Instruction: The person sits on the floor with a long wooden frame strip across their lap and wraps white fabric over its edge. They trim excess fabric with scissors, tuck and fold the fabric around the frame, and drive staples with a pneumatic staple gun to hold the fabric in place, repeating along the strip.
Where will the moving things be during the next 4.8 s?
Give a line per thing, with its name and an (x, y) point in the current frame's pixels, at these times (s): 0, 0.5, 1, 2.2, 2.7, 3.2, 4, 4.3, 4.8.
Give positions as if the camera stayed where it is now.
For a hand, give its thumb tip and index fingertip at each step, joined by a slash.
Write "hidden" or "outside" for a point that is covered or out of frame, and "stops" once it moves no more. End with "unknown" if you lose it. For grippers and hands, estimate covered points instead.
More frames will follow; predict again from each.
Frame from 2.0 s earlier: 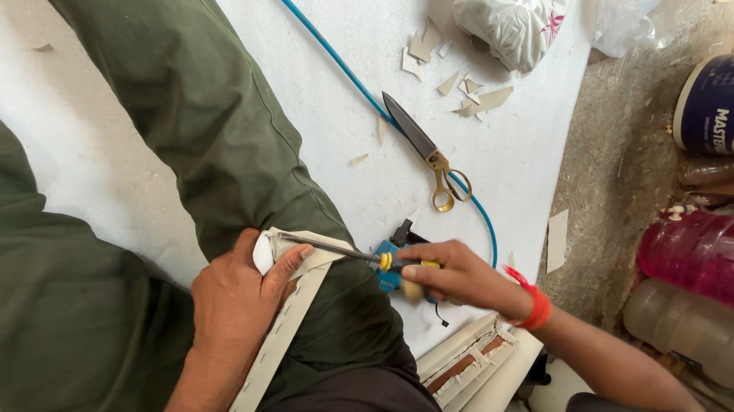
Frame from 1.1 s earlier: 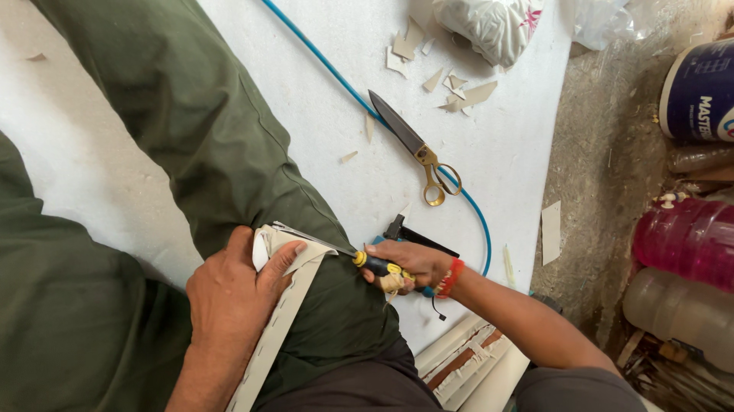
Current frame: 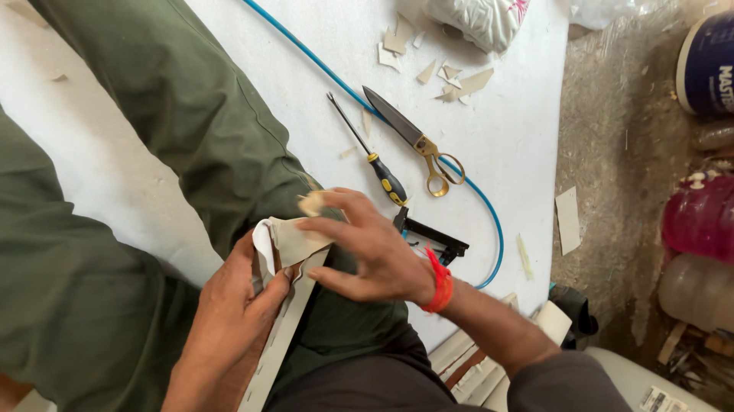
wooden strip wrapped in white fabric: (271, 326) (275, 318) (279, 323) (214, 279) (127, 221) (201, 232) (242, 263) (242, 264) (247, 267)
left hand: (283, 272)/(264, 229) (287, 266)/(264, 227) (290, 270)/(266, 219) (244, 285)/(265, 248) (241, 303)/(117, 290) (261, 289)/(211, 252) (332, 316)/(340, 349) (329, 329)/(332, 350) (341, 323)/(327, 357)
right hand: (322, 268)/(314, 225) (299, 220)/(297, 206) (303, 230)/(301, 203) (333, 342)/(333, 287) (337, 333)/(331, 278) (336, 340)/(339, 289) (345, 344)/(356, 334) (350, 348)/(359, 339) (353, 347)/(355, 341)

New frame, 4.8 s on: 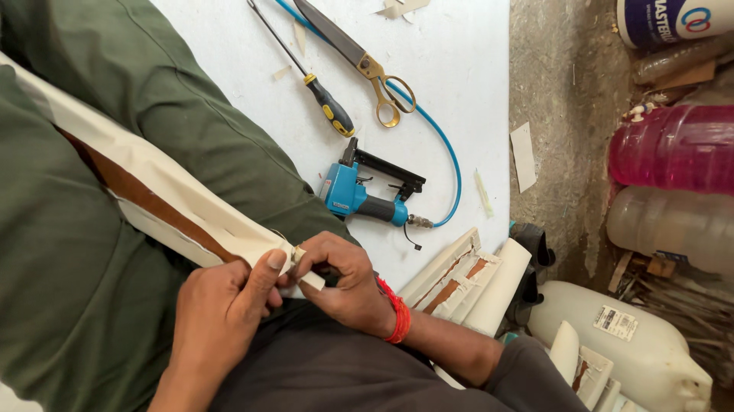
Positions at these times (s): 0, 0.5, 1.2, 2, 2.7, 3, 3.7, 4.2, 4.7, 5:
wooden strip wrapped in white fabric: (155, 192) (156, 196) (174, 212) (170, 206) (179, 204) (181, 204) (179, 196) (172, 201) (176, 210) (179, 211)
blue pneumatic staple gun: (365, 192) (365, 192) (365, 192) (393, 158) (334, 275) (328, 277) (388, 232) (381, 233) (341, 282) (328, 278)
left hand: (280, 252)/(271, 294) (277, 275)/(280, 294) (271, 276)/(274, 293) (272, 272)/(265, 296) (275, 273)/(267, 292) (278, 274)/(269, 291) (282, 275)/(266, 285) (274, 273)/(243, 301) (270, 277)/(248, 298) (269, 277)/(250, 294)
right hand: (300, 279)/(300, 271) (288, 284)/(307, 275) (312, 275)/(317, 268) (385, 188)/(390, 155) (372, 275)/(310, 251) (374, 272)/(314, 252) (415, 243)/(365, 209) (402, 245)/(357, 208) (378, 296)/(317, 255) (364, 278)/(312, 253)

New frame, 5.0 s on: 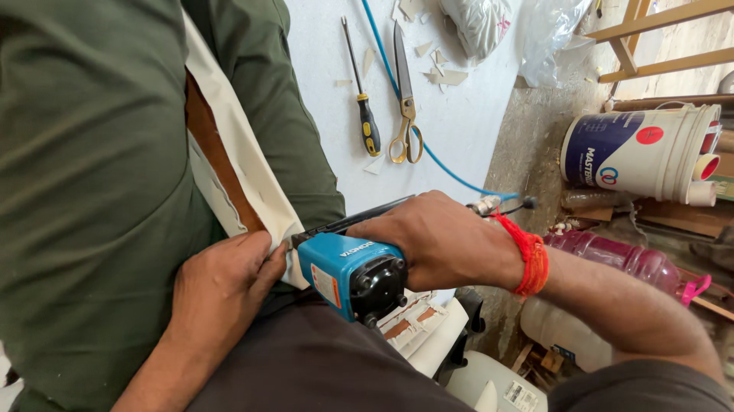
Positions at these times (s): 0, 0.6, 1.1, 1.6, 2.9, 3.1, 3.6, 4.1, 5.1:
wooden strip wrapped in white fabric: (227, 158) (226, 153) (223, 146) (224, 155) (226, 145) (223, 147) (226, 146) (204, 141) (191, 95)
blue pneumatic staple gun: (356, 263) (353, 264) (416, 246) (369, 249) (354, 219) (334, 219) (365, 213) (376, 223) (376, 225)
large scissors with brass handles: (407, 105) (407, 105) (407, 105) (407, 105) (407, 105) (407, 105) (407, 105) (407, 105) (420, 169)
left hand: (285, 250)/(258, 262) (286, 250)/(265, 255) (299, 227)/(263, 253) (277, 233)/(260, 245) (278, 214)/(269, 225) (270, 215)/(264, 227) (272, 215)/(263, 232) (246, 225)/(238, 227) (261, 220)/(226, 158)
right hand: (387, 273)/(346, 237) (396, 273)/(369, 239) (428, 269)/(401, 221) (401, 264)/(360, 222) (393, 232)/(352, 199) (380, 224)/(343, 203) (400, 233)/(363, 188) (356, 251)/(373, 201) (438, 217)/(403, 229)

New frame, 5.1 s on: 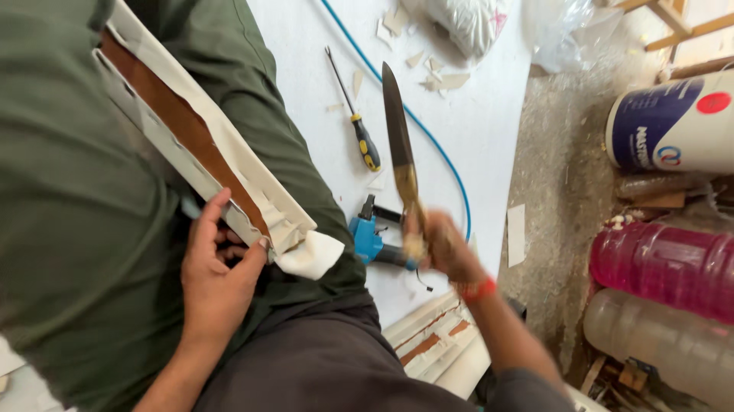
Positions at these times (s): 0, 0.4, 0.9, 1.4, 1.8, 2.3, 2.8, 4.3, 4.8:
wooden strip wrapped in white fabric: (193, 140) (210, 145) (202, 141) (198, 142) (199, 143) (196, 143) (195, 138) (209, 149) (206, 146)
large scissors with brass handles: (405, 177) (375, 315) (366, 305) (358, 305) (361, 283) (352, 270) (333, 250) (352, 152) (356, 152)
left hand: (265, 241)/(229, 189) (265, 236)/(257, 224) (280, 225)/(272, 249) (272, 234)/(273, 250) (275, 239)/(274, 254) (265, 249)/(268, 260) (264, 256)/(261, 273) (273, 275)/(238, 241) (255, 240)/(236, 214)
right hand: (436, 222)/(409, 238) (434, 355)/(420, 368) (425, 329)/(407, 359) (398, 343)/(397, 362) (418, 309)/(405, 340) (414, 288)/(400, 324) (389, 274)/(381, 307) (353, 190)/(375, 186) (374, 184)/(376, 166)

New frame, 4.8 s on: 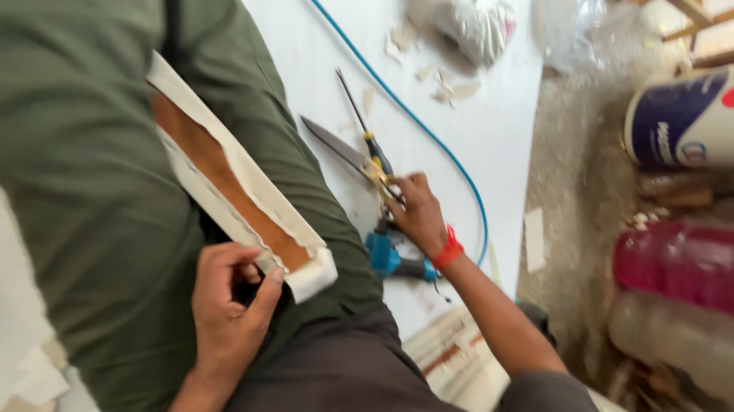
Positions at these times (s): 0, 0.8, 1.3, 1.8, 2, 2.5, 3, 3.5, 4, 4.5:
wooden strip wrapped in white fabric: (224, 177) (209, 142) (172, 145) (139, 213) (147, 249) (105, 201) (94, 200) (88, 213) (91, 198) (84, 192)
large scissors with brass handles: (369, 169) (369, 185) stops
left hand: (275, 269)/(256, 244) (276, 238)/(239, 203) (194, 215)/(173, 172) (98, 271)/(110, 217) (96, 244)/(122, 205) outside (72, 346)/outside (165, 368)/outside (29, 360)/(6, 290) (47, 356)/(19, 289)
right hand: (388, 200)/(390, 181) (304, 264)/(288, 239) (295, 300)/(275, 288) (170, 346)/(168, 363) (132, 353)/(137, 380) (116, 281)/(136, 311) (33, 366)/(89, 310) (61, 372)/(61, 361) (66, 352)/(101, 332) (4, 383)/outside

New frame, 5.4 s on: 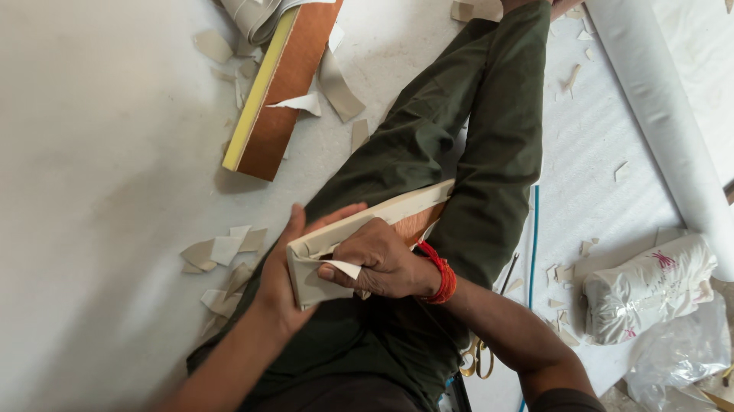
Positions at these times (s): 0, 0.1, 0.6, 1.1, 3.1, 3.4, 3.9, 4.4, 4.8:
wooden strip wrapped in white fabric: (396, 217) (396, 214) (399, 216) (405, 214) (374, 215) (386, 234) (382, 230) (384, 224) (385, 213)
blue pneumatic staple gun: (455, 391) (455, 391) (455, 391) (455, 391) (455, 391) (447, 403) (509, 379) (349, 302) (353, 285)
left hand: (291, 209)/(357, 213) (275, 227)/(335, 218) (311, 255)/(323, 221) (333, 275)/(311, 249) (356, 260)/(348, 242) (317, 257)/(316, 233) (325, 256)/(323, 238) (333, 246)/(328, 235) (333, 240)/(334, 233)
right hand: (322, 275)/(349, 281) (326, 271)/(353, 277) (322, 268)/(329, 273) (325, 272)/(335, 264) (441, 368)/(458, 363) (407, 411)/(454, 392) outside/(518, 400) (383, 328)/(361, 263) (386, 317)/(363, 249)

